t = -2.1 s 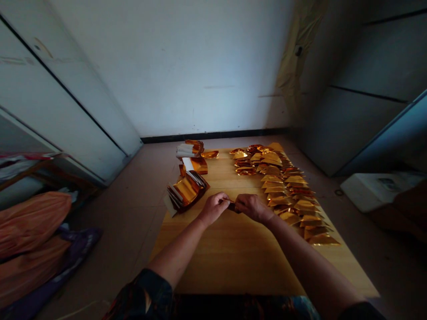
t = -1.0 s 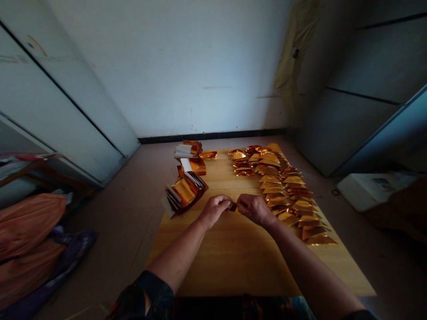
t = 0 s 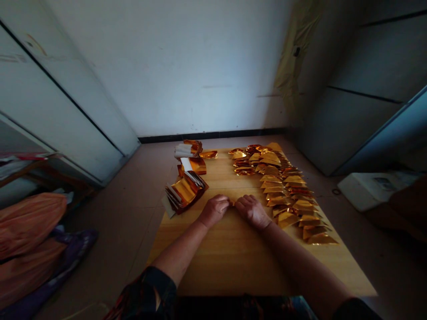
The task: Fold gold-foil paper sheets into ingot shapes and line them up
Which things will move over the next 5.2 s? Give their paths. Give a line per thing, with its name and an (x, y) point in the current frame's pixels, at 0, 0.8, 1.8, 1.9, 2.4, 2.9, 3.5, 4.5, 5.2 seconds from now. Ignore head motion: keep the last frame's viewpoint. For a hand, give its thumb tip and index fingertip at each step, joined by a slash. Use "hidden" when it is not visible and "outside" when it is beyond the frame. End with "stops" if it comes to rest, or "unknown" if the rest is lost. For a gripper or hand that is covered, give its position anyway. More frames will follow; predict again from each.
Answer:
left hand: (229, 204)/(233, 208) (229, 206)/(232, 209) (228, 207)/(229, 208) (228, 207)/(229, 208) (224, 208)/(229, 206) (222, 207)/(228, 206) (221, 208)/(229, 206) (221, 208)/(229, 206) (227, 206)/(234, 199)
right hand: (236, 206)/(237, 209) (239, 207)/(239, 210) (240, 206)/(238, 206) (237, 206)/(236, 205) (237, 205)/(236, 206) (234, 209)/(236, 206) (246, 209)/(242, 207) (240, 207)/(237, 207) (244, 209)/(242, 206)

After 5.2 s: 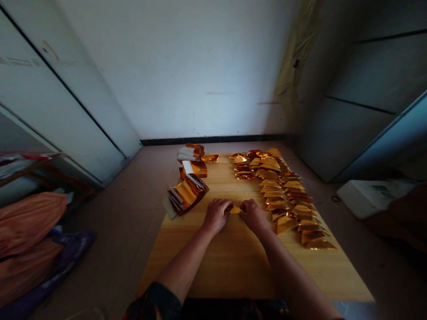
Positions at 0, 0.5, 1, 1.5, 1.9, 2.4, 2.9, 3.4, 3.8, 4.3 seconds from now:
left hand: (228, 210)/(234, 203) (224, 213)/(233, 210) (224, 213)/(232, 213) (224, 214)/(232, 214) (224, 215)/(233, 214) (225, 215)/(234, 205) (226, 214)/(233, 203) (227, 213)/(232, 201) (225, 211)/(228, 201) (223, 212)/(229, 212)
right hand: (244, 213)/(242, 210) (241, 211)/(239, 211) (240, 210)/(240, 216) (241, 212)/(240, 216) (239, 212)/(240, 217) (238, 213)/(240, 218) (238, 213)/(239, 219) (238, 214)/(237, 216) (240, 210)/(239, 210) (243, 210)/(240, 211)

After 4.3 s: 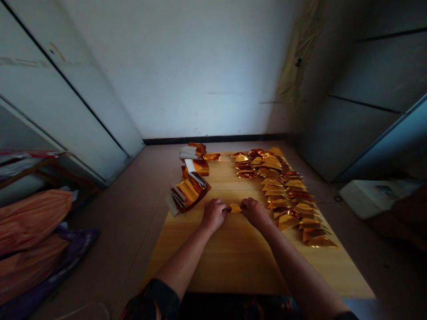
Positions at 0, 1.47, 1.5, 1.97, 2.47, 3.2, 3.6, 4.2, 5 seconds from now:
gold-foil paper ingot: (235, 208) (235, 204) (235, 204) (234, 204) (230, 197) stops
left hand: (225, 210)/(231, 210) (230, 208)/(233, 205) (229, 208)/(233, 205) (226, 204)/(231, 199) (228, 202)/(224, 189) (228, 204)/(226, 189) (229, 204)/(225, 188) (226, 200)/(226, 192) (227, 204)/(230, 195)
right hand: (245, 209)/(241, 209) (242, 207)/(241, 207) (242, 207)/(241, 207) (241, 203)/(240, 207) (238, 200)/(237, 205) (241, 199)/(239, 203) unknown

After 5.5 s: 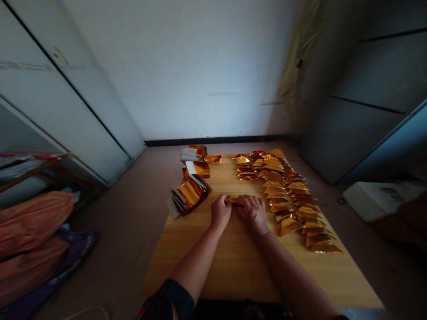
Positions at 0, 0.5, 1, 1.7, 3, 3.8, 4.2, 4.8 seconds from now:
gold-foil paper ingot: (234, 201) (233, 199) (232, 198) (233, 197) (248, 179) stops
left hand: (229, 204)/(230, 196) (227, 203)/(226, 199) (225, 202)/(225, 200) (223, 200)/(225, 202) (242, 181)/(243, 183) (209, 192)/(208, 194) (205, 188)/(199, 189) (205, 194)/(202, 194)
right hand: (239, 205)/(238, 199) (245, 206)/(243, 206) (245, 206)/(243, 207) (242, 213)/(240, 216) (244, 222)/(241, 226) stops

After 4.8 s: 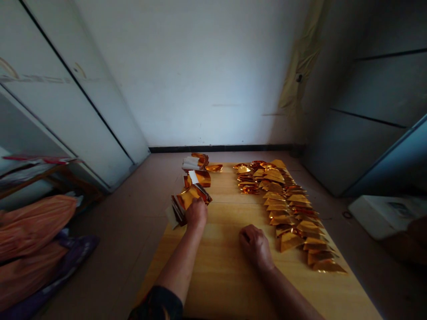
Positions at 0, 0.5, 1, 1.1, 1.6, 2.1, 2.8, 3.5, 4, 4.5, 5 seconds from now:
gold-foil sheet with white back: (190, 196) (190, 196) (189, 195) (190, 195) (228, 203) (230, 217) (233, 219) (234, 214) (230, 217) stops
left hand: (204, 204)/(202, 203) (200, 204)/(201, 204) (204, 199)/(202, 200) (206, 197)/(205, 199) (219, 199)/(219, 201) (217, 204)/(218, 205) (240, 241)/(238, 226) (226, 219)/(230, 210) (221, 216)/(222, 204) (219, 215)/(220, 203) (217, 214)/(221, 201)
right hand: (243, 233)/(241, 238) (243, 234)/(240, 238) (243, 234)/(240, 238) (243, 234)/(240, 238) (248, 221)/(246, 204) (242, 219)/(243, 219) (244, 228)/(240, 230) (243, 217)/(239, 217) (239, 211)/(240, 212) (239, 208)/(240, 210) (241, 209)/(240, 208)

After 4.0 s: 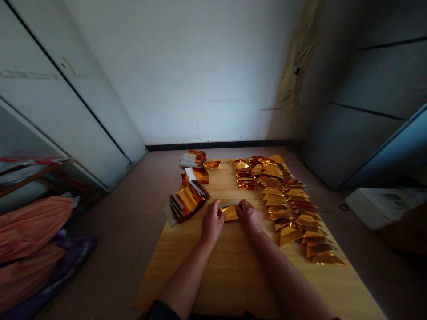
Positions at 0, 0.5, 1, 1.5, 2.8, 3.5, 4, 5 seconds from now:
left hand: (220, 213)/(221, 200) (218, 212)/(219, 199) (216, 211)/(220, 198) (217, 209)/(221, 200) (226, 219)/(223, 212) (219, 220)/(224, 210) (227, 221)/(224, 211) (222, 210)/(223, 209)
right hand: (239, 207)/(239, 208) (238, 204)/(239, 206) (240, 205)/(239, 204) (240, 204)/(239, 205) (233, 218)/(236, 208) (246, 216)/(238, 210) (243, 218)/(235, 209) (240, 209)/(238, 205)

